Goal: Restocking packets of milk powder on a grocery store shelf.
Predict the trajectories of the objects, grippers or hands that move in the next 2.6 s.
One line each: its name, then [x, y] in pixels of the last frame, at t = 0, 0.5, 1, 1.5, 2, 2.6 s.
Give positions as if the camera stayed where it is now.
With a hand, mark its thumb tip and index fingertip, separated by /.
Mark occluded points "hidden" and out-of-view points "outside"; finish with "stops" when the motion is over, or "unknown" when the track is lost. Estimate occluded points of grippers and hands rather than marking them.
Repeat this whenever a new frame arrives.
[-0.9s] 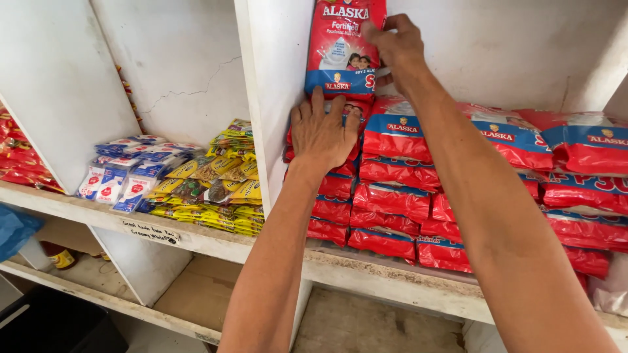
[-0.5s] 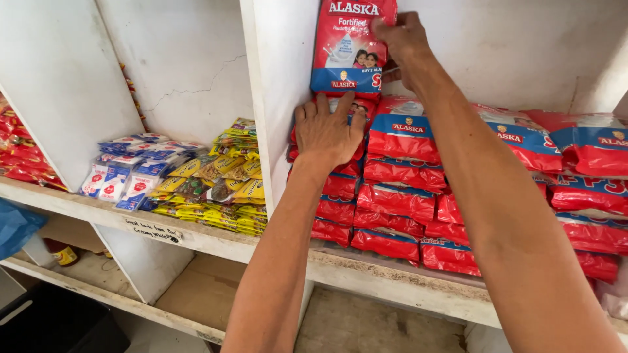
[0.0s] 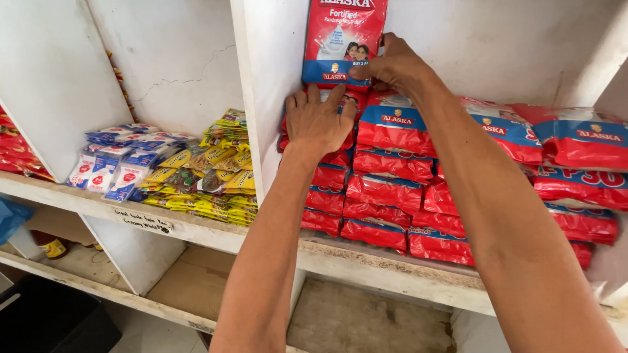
red Alaska milk powder packet: [342, 29] [347, 28] [341, 24] [341, 24] [329, 41] [329, 41]
left hand: [351, 104]/[340, 84] [355, 104]/[337, 88] [354, 105]/[335, 83] [352, 104]/[333, 81] [298, 233]/[294, 189] outside
right hand: [352, 74]/[369, 49] [377, 57]/outside [321, 58]/[322, 14] [320, 72]/[312, 41] [271, 218]/[252, 193] outside

